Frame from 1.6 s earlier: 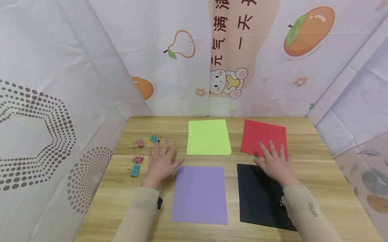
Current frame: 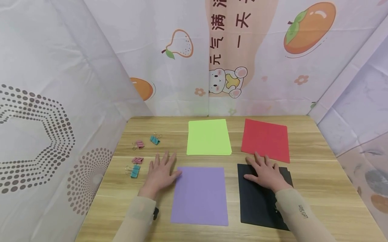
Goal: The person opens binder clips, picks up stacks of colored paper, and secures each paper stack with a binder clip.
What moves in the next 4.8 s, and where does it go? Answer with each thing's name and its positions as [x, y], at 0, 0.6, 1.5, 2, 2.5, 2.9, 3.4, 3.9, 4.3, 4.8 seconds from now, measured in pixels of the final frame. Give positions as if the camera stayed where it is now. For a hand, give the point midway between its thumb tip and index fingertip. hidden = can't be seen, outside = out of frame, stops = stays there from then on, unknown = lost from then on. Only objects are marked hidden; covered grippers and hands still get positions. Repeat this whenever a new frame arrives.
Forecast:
left hand: [176, 163] [174, 166] [167, 164] [160, 162] [152, 162] [147, 162] [140, 164] [131, 163] [128, 167] [126, 170]

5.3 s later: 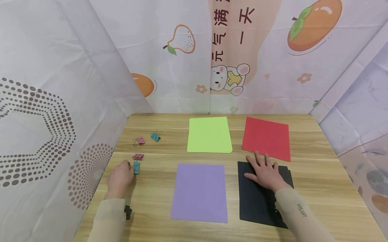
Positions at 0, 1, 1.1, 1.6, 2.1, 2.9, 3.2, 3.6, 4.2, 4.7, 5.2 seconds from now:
teal binder clip: [136, 168] [137, 169] [138, 169] [139, 168] [142, 167] [147, 164] [149, 163] stops
left hand: [126, 169] [130, 173] [130, 173] [133, 170] [135, 167] [140, 164] [142, 163] [142, 165] [143, 170] [146, 171] [143, 164]

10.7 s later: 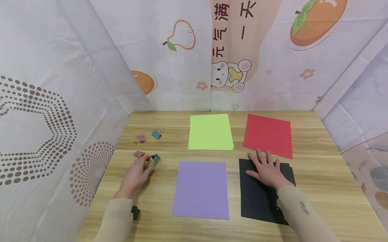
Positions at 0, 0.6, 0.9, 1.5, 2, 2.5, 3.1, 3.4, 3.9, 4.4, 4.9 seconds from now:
teal binder clip: [156, 159] [158, 159] [160, 159] [162, 159] [164, 159] stops
left hand: [149, 164] [151, 164] [153, 164] [155, 164] stops

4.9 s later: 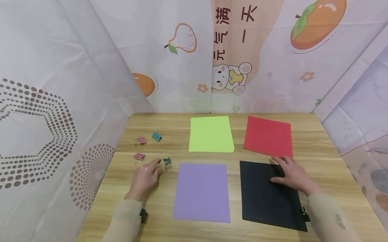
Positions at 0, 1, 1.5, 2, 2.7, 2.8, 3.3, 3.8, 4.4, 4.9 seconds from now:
right hand: [271, 171] [277, 178] [277, 178] [277, 180] [278, 181] [278, 182] [280, 177] [286, 174] [286, 175] [281, 170]

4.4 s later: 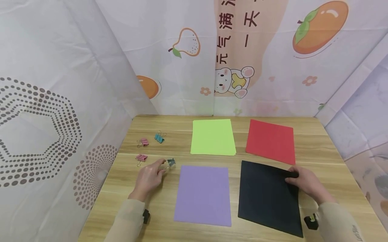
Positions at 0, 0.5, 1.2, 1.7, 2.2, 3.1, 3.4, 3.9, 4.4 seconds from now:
teal binder clip: [171, 163] [173, 162] [179, 163] [184, 163] [189, 163] [196, 161] [200, 160] [206, 159] [209, 159]
black paper stack: [269, 196] [267, 192] [261, 184] [258, 180] [256, 172] [251, 162] [248, 162] [245, 163] [244, 163]
left hand: [163, 166] [165, 166] [170, 166] [176, 165] [180, 166] [188, 163] [192, 162] [198, 161] [201, 161]
right hand: [288, 179] [283, 174] [277, 167] [276, 163] [278, 157] [275, 151] [271, 151] [267, 152] [266, 152]

